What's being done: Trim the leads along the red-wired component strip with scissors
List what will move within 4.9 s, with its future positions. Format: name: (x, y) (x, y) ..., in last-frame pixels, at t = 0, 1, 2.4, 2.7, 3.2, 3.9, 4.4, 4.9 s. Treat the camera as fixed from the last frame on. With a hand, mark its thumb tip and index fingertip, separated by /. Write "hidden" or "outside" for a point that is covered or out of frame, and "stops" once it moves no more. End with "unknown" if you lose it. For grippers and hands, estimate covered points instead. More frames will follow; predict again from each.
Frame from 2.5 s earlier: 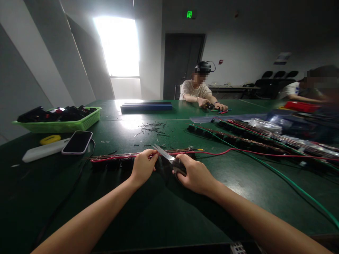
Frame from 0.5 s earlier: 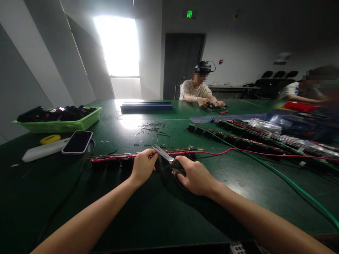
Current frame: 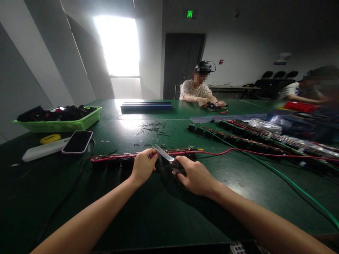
black-handled metal scissors: (172, 161) (172, 161) (172, 160) (172, 160) (172, 160) (172, 160) (172, 160) (176, 155)
right hand: (178, 173)/(174, 161) (178, 173)/(174, 161) (179, 173)/(174, 161) (178, 173)/(174, 160) (178, 173)/(174, 161) (178, 173)/(173, 160) (178, 172)/(173, 161) (179, 166)/(176, 158)

